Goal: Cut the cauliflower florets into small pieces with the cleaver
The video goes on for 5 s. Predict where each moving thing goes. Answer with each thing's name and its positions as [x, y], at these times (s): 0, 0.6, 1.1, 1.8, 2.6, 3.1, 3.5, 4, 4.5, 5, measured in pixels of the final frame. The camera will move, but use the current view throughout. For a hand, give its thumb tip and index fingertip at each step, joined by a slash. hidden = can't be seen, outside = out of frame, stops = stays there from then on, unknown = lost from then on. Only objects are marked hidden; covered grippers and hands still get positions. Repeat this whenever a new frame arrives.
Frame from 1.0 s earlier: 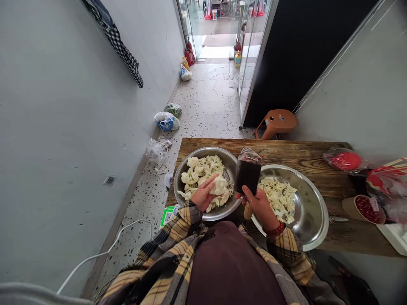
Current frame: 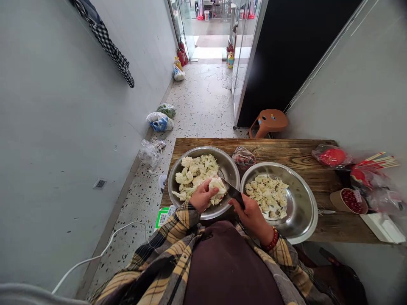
cleaver with wooden handle: [237, 188] [239, 191] [249, 188] [264, 190] [240, 196] [238, 194] [242, 188] [264, 185] [283, 193] [250, 192]
cauliflower floret: [217, 188] [223, 190] [228, 189] [227, 187] [224, 186] [224, 187] [227, 188] [227, 192] [225, 185] [223, 185]
left hand: [220, 189]/[221, 182] [227, 192]/[228, 183] [229, 194]/[229, 183] [226, 190]/[228, 180] [228, 191]/[227, 179] [229, 191]/[227, 180] [229, 192]/[229, 182] [229, 193]/[230, 184] [227, 189]/[227, 178] [226, 186]/[225, 179]

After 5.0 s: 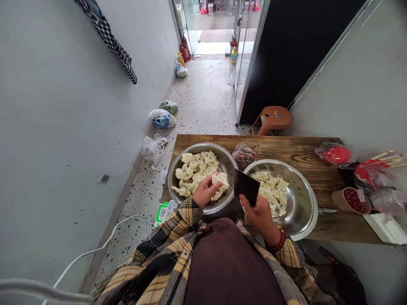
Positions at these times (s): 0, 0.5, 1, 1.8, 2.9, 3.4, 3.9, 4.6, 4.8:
cleaver with wooden handle: [246, 188] [234, 192] [226, 195] [226, 192] [272, 185] [308, 191] [249, 197] [243, 192] [240, 191]
cauliflower floret: [220, 180] [217, 185] [216, 187] [217, 188] [221, 192] [252, 191] hidden hidden hidden
broad cauliflower floret: hidden hidden hidden hidden hidden hidden [203, 161] [209, 157] [207, 154]
left hand: [223, 182]/[223, 175] [221, 188]/[222, 179] [219, 190]/[221, 185] [222, 194]/[225, 192] [225, 190]/[227, 185] [256, 189]/[253, 183] [204, 167]/[203, 168] [209, 160]/[208, 157] [204, 156]/[203, 154]
right hand: [242, 197]/[241, 202] [233, 200]/[230, 202] [227, 202]/[222, 193] [226, 199]/[222, 192] [266, 189]/[263, 192] [297, 196]/[296, 202] [247, 198]/[245, 201] [239, 196]/[237, 198] [236, 197]/[235, 198]

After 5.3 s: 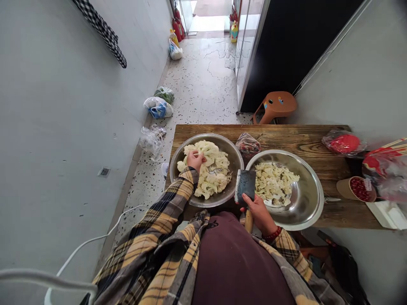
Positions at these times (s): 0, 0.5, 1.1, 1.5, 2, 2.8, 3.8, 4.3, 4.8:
cleaver with wooden handle: [245, 189] [249, 191] [249, 191] [248, 189] [248, 189] [229, 182] [224, 188] [221, 191] [221, 191]
broad cauliflower floret: [205, 152] [210, 164] [210, 164] [210, 164] [210, 164] hidden hidden hidden hidden
large cauliflower floret: hidden [212, 185] [212, 186] [210, 187] [208, 183] [205, 171] [225, 171] [227, 176] [227, 176]
left hand: [204, 152]/[200, 151] [211, 176]/[208, 170] [207, 188]/[209, 179] [206, 191]/[207, 185] [207, 184]/[205, 183] [203, 179]/[200, 172] [224, 186]/[220, 177] [229, 192]/[221, 169] [226, 184]/[220, 168]
right hand: [242, 195]/[240, 195] [246, 196]/[243, 197] [246, 197]/[243, 198] [245, 196]/[242, 196] [245, 196]/[242, 196] [229, 189]/[230, 187] [226, 178]/[221, 174] [228, 185]/[232, 172] [227, 184]/[226, 186]

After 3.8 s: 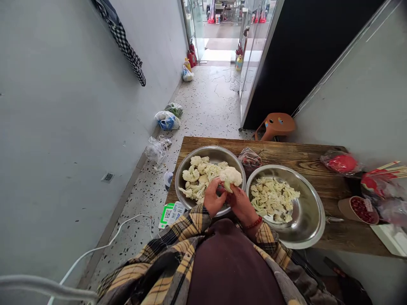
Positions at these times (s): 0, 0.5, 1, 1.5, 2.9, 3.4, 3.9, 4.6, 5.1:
large cauliflower floret: [230, 178] [231, 182] [232, 183] [239, 182] [220, 185] [220, 185] [208, 186] [216, 187] [223, 183]
left hand: [228, 192]/[225, 183] [233, 197]/[226, 176] [230, 190]/[225, 176] [220, 188]/[219, 181] [221, 188]/[220, 182] [221, 187]/[218, 180] [209, 183]/[208, 181] [217, 183]/[217, 186] [217, 185]/[219, 184]
right hand: [230, 184]/[226, 180] [233, 191]/[236, 180] [231, 190]/[230, 193] [241, 185]/[232, 191] [222, 190]/[222, 199] [232, 183]/[224, 189] unknown

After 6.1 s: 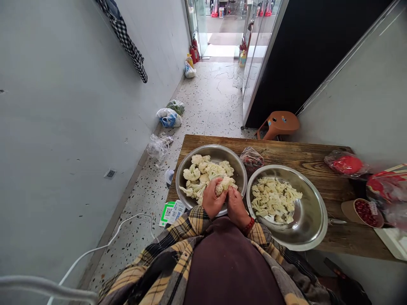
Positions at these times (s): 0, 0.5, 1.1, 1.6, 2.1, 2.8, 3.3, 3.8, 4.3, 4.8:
cleaver with wooden handle: [225, 198] [225, 198] [225, 198] [225, 198] [224, 194] [222, 193] [219, 193] [222, 190] [245, 177] [256, 184]
large cauliflower floret: [225, 186] [212, 183] [217, 187] [213, 187] [208, 184] [212, 188] [212, 186] [215, 186] [218, 185] [218, 183]
left hand: [228, 193]/[226, 184] [214, 186]/[211, 176] [217, 196]/[216, 177] [216, 194]/[214, 187] [210, 188]/[210, 184] [221, 192]/[215, 188] [222, 193]/[216, 191] [225, 194]/[221, 191] [223, 191]/[221, 181] [219, 187]/[219, 177]
right hand: [234, 185]/[224, 187] [232, 182]/[231, 185] [224, 193]/[222, 188] [234, 188]/[233, 174] [232, 202]/[229, 195] [232, 199]/[227, 191] [232, 199]/[226, 193] [231, 197]/[226, 193] [243, 188]/[244, 194] [247, 192]/[245, 195]

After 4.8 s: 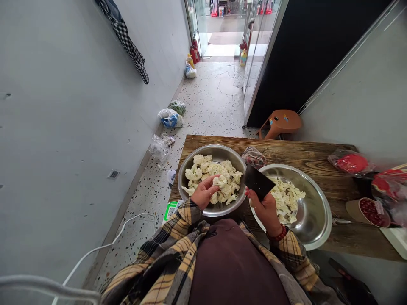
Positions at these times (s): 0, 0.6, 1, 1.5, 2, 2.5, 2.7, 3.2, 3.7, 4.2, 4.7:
cleaver with wooden handle: [258, 183] [236, 191] [237, 191] [239, 188] [241, 189] [243, 194] [243, 195] [289, 192] [297, 190] [258, 192] [250, 192]
large cauliflower floret: [219, 182] [223, 187] [224, 187] [228, 187] [232, 189] [235, 193] [237, 193] [245, 198] hidden hidden hidden
round cauliflower floret: hidden hidden hidden hidden hidden hidden hidden hidden [224, 192] [223, 189] [219, 185]
left hand: [221, 187]/[221, 176] [226, 189]/[226, 182] [228, 189]/[229, 181] [230, 188]/[233, 182] [236, 190]/[237, 182] [245, 199]/[241, 192] [247, 198]/[242, 193] [252, 197]/[249, 191] [237, 182]/[236, 174] [225, 195]/[227, 191] [219, 183]/[217, 187]
right hand: [249, 192]/[247, 194] [240, 201]/[234, 201] [240, 202]/[233, 191] [240, 199]/[234, 189] [244, 198]/[237, 189] [247, 203]/[240, 194] [249, 206]/[241, 195] [282, 201]/[277, 208] [292, 199]/[288, 202] [257, 200]/[255, 206] [249, 199]/[247, 205]

